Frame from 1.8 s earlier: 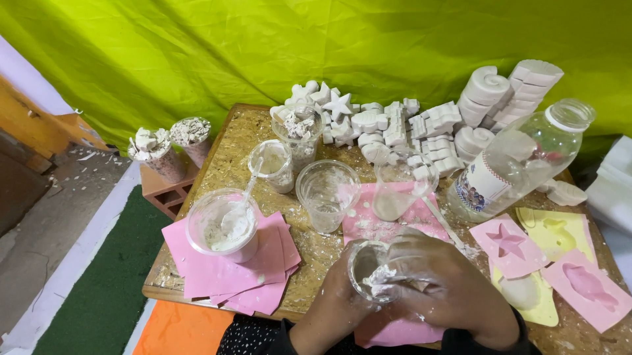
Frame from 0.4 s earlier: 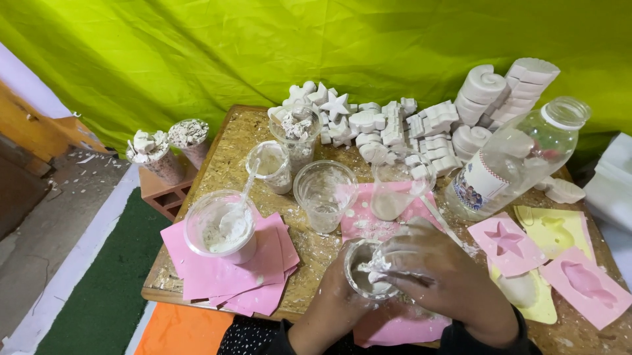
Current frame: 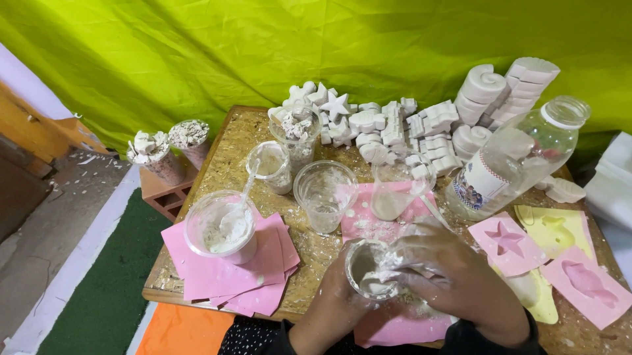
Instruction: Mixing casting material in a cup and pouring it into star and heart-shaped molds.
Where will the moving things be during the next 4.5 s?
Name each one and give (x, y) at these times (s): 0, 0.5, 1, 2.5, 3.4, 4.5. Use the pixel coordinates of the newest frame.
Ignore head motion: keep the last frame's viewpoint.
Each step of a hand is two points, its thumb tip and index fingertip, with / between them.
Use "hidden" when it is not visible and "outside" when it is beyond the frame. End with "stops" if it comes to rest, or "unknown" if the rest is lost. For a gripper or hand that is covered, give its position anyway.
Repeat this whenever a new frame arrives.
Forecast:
plaster-coated stirring spoon: (379, 276) (381, 273) (377, 273) (382, 268) (382, 261) (385, 268)
right hand: (401, 281)/(396, 253) (385, 278)/(378, 252) (397, 280)/(403, 250) (387, 272)/(380, 256) (390, 270)/(391, 252) (392, 275)/(388, 250)

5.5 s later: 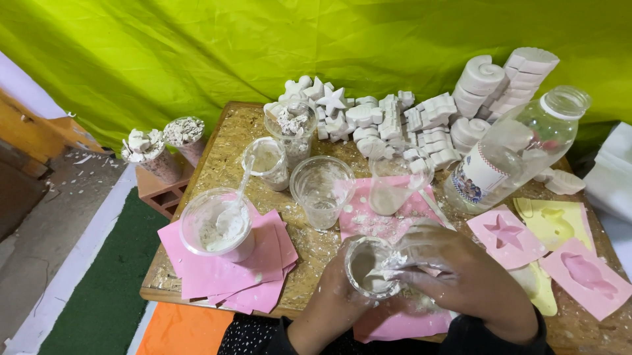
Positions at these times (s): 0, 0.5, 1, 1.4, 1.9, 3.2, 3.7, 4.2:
plaster-coated stirring spoon: (380, 274) (385, 264) (378, 267) (381, 258) (380, 269) (372, 258) (382, 242) (382, 236)
large clear cup of plaster powder: (217, 226) (217, 226) (217, 226) (217, 226) (217, 226) (217, 226) (228, 242) (319, 297)
clear plastic spoon: (240, 195) (240, 195) (240, 195) (240, 195) (240, 195) (240, 195) (257, 205) (364, 263)
left hand: (386, 282)/(377, 253) (398, 291)/(385, 247) (389, 286)/(381, 245) (391, 286)/(378, 247) (391, 286)/(377, 243) (244, 243)/(135, 229) (261, 259)/(199, 219) (329, 311)/(299, 265)
right hand: (403, 280)/(398, 255) (390, 265)/(393, 260) (390, 280)/(386, 256) (400, 274)/(399, 252) (408, 278)/(408, 250) (381, 274)/(383, 251) (389, 258)/(402, 215) (410, 274)/(407, 217)

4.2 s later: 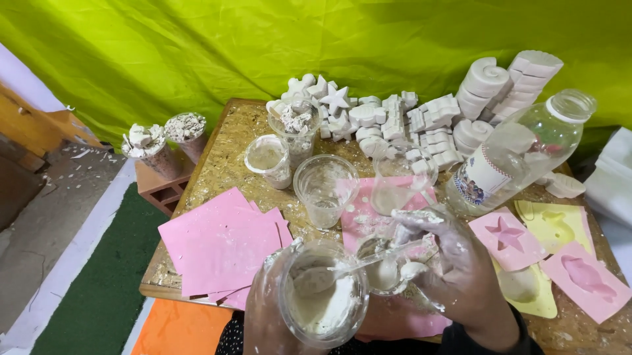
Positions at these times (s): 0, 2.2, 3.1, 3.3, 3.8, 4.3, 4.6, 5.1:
plaster-coated stirring spoon: (397, 240) (397, 240) (397, 240) (397, 240) (397, 240) (397, 240) (397, 240) (386, 255)
large clear cup of plaster powder: (322, 294) (320, 277) (326, 279) (326, 279) (323, 277) (258, 253) (230, 222) (228, 223)
clear plastic spoon: (367, 261) (397, 254) (393, 259) (427, 241) (419, 256) (300, 243) (262, 207) (257, 206)
left hand: (332, 308)/(303, 262) (343, 285)/(345, 271) (352, 302)/(302, 247) (349, 299)/(299, 247) (347, 299)/(295, 244) (266, 257)/(241, 221) (270, 232)/(204, 202) (323, 308)/(238, 298)
right hand: (414, 272)/(411, 215) (466, 253)/(448, 252) (451, 246)/(431, 245) (508, 226)/(495, 229) (489, 269)/(466, 253) (397, 231)/(408, 204) (392, 243)/(386, 220) (398, 267)/(391, 240)

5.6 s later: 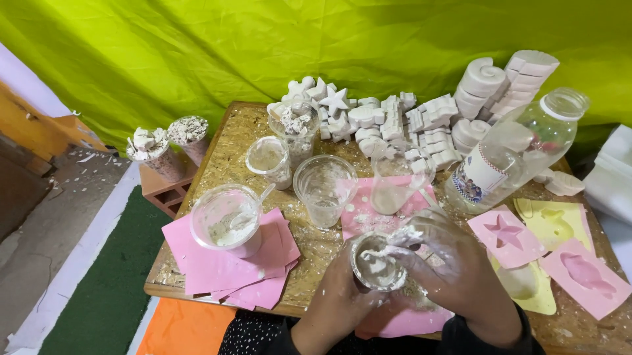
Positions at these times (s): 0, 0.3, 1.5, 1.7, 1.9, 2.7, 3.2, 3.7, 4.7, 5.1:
small plaster-coated mixing cup: (378, 262) (374, 264) (411, 275) (417, 282) (412, 288) (413, 285) (412, 281) stops
plaster-coated stirring spoon: (383, 252) (375, 259) (433, 278) (435, 277) (423, 299) (426, 282) (428, 279) (423, 279) (426, 287) (430, 272)
left hand: (387, 288)/(377, 243) (387, 289)/(378, 239) (435, 291)/(417, 256) (434, 294)/(419, 260) (429, 303)/(413, 255) (427, 305)/(406, 254) (420, 287)/(409, 253) (418, 293)/(404, 247) (426, 297)/(404, 248) (427, 300)/(406, 252)
right hand: (401, 258)/(406, 231) (377, 274)/(371, 253) (433, 306)/(434, 280) (444, 307)/(450, 273) (446, 303)/(434, 289) (444, 312)/(442, 280) (436, 298)/(439, 265) (423, 302)/(424, 278) (426, 300)/(418, 279) (432, 301)/(432, 279)

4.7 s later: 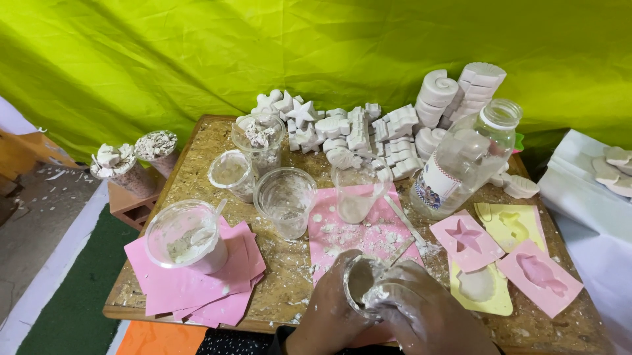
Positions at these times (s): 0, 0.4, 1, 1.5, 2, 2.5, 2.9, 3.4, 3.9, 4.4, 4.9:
plaster-coated stirring spoon: (371, 298) (374, 284) (377, 286) (376, 286) (371, 292) (376, 298) (384, 290) (376, 287) (378, 290) stops
right hand: (389, 309)/(381, 288) (396, 309)/(393, 287) (395, 311)/(394, 289) (405, 296)/(412, 278) (391, 319)/(389, 299) (395, 321)/(389, 297) (419, 306)/(426, 284) (401, 321)/(401, 307) (412, 300)/(411, 291) (428, 334)/(434, 299) outside/(433, 322)

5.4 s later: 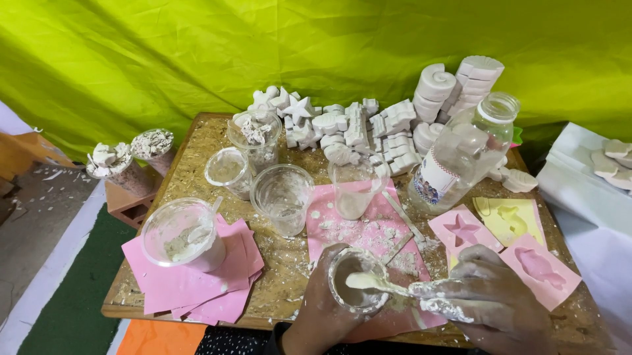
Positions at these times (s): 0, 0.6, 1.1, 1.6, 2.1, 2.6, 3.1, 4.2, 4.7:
small plaster-coated mixing cup: (358, 281) (367, 288) (368, 287) (367, 284) (368, 287) (369, 288) (369, 288) (370, 288) (375, 291)
plaster-coated stirring spoon: (378, 284) (378, 291) (377, 288) (377, 284) (378, 292) (378, 294) (377, 291) (372, 295) (380, 297)
left hand: (383, 301)/(356, 252) (382, 307)/(363, 253) (384, 301)/(367, 259) (383, 299)/(366, 255) (383, 301)/(366, 255) (389, 309)/(369, 255) (379, 294)/(374, 266) (385, 307)/(363, 254) (387, 303)/(371, 258)
right hand: (447, 324)/(441, 305) (409, 321)/(403, 304) (400, 307)/(396, 285) (397, 302)/(390, 277) (395, 304)/(391, 276) (392, 308)/(391, 271) (394, 303)/(386, 286) (388, 314)/(389, 291) (396, 306)/(394, 295)

